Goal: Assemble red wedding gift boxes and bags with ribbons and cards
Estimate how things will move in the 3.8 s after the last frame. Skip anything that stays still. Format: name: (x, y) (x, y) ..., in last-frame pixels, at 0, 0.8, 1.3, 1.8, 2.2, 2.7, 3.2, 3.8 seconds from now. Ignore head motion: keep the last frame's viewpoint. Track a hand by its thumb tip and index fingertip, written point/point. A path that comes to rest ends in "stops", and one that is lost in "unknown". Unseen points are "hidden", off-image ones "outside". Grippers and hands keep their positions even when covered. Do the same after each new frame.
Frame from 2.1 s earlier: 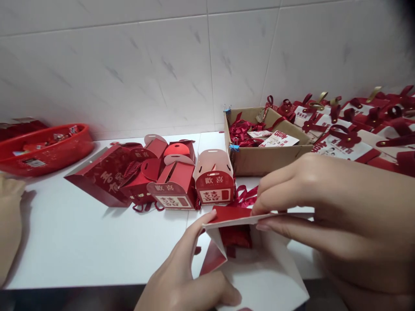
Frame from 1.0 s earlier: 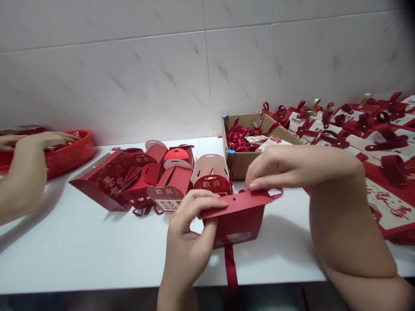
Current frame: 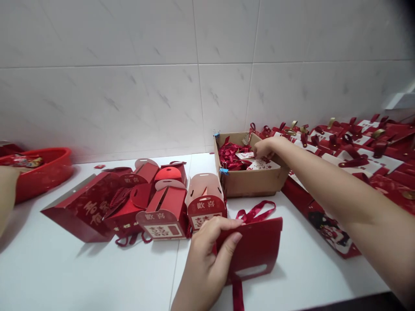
red gift bag with window: (253, 249) (233, 258) (258, 251) (266, 255) (265, 248) (234, 259) (231, 255) (233, 254)
white wedding couple card: (259, 164) (274, 247) (247, 239) (261, 234) (261, 232) (227, 240) (227, 238) (230, 236)
left hand: (235, 233)/(241, 230) (229, 224)/(231, 217) (224, 226)/(218, 205) (251, 240)/(251, 222) (246, 224)/(242, 215) (213, 229)/(210, 222) (219, 229)/(211, 215) (221, 227)/(213, 219)
right hand: (260, 156)/(258, 154) (254, 203)/(254, 200) (237, 191)/(239, 193) (262, 223)/(271, 226) (263, 219)/(273, 225) (227, 233)/(247, 227) (233, 224)/(248, 225) (236, 223)/(254, 226)

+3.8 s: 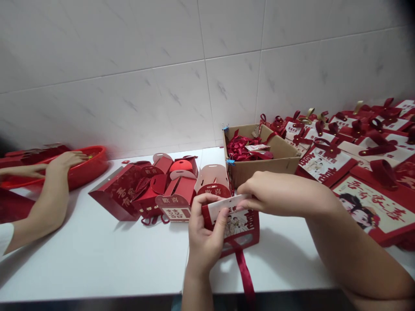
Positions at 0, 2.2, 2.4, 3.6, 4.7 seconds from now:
dark red ribbon handle: hidden (230, 133) (231, 108) (224, 190) (237, 202)
right hand: (238, 205)/(256, 209) (234, 129)/(237, 131) (235, 117)/(234, 115) (238, 190)/(223, 186) (235, 205)/(240, 213)

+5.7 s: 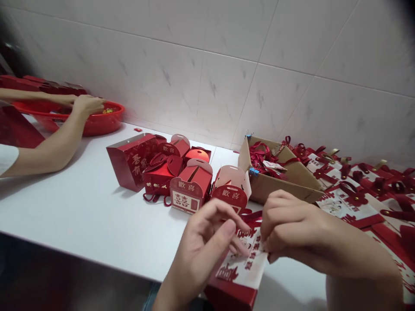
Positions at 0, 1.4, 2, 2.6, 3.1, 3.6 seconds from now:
red gift bag with window: (235, 281) (237, 284) (234, 278) (249, 250) (250, 245) (251, 245)
white wedding couple card: (246, 259) (251, 262) (248, 258) (247, 243) (249, 240) (251, 238)
dark red ribbon handle: (270, 255) (276, 240) (275, 237) (274, 224) (278, 226) (271, 221)
left hand: (235, 220)/(242, 228) (252, 249)/(267, 253) (252, 249)/(265, 252) (254, 246)/(248, 229) (251, 233)/(251, 234) (248, 223)/(247, 223)
right hand: (269, 249)/(271, 257) (267, 256)/(269, 251) (264, 251)/(268, 248) (259, 227)/(258, 227) (261, 232)/(255, 228) (257, 218)/(264, 226)

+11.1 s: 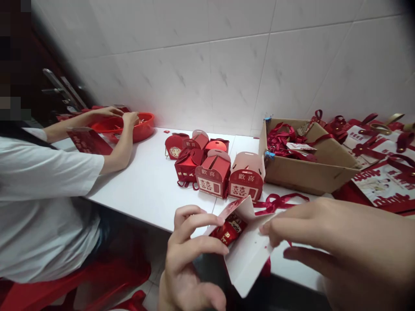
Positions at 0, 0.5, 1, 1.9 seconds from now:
red gift bag with gold characters: hidden hidden (210, 229) (213, 221)
left hand: outside/(226, 253) (203, 309)/(208, 278) (215, 257)/(215, 218) (208, 212)/(203, 201)

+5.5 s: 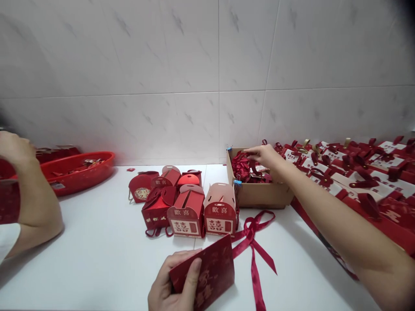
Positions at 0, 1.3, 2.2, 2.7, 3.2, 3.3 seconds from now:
red gift bag with gold characters: (206, 275) (227, 249) (219, 233) stops
dark red ribbon handle: hidden (300, 204) (261, 290) (244, 299) (247, 307) (237, 278)
left hand: (198, 258)/(196, 260) (214, 231)/(205, 227) (252, 289)/(251, 278) (233, 281)/(238, 290) (239, 303)/(236, 297) (224, 284)/(212, 257)
right hand: (249, 157)/(246, 152) (303, 173)/(297, 170) (280, 310)/(282, 293) (250, 302)/(260, 300) outside (267, 310)/(279, 310)

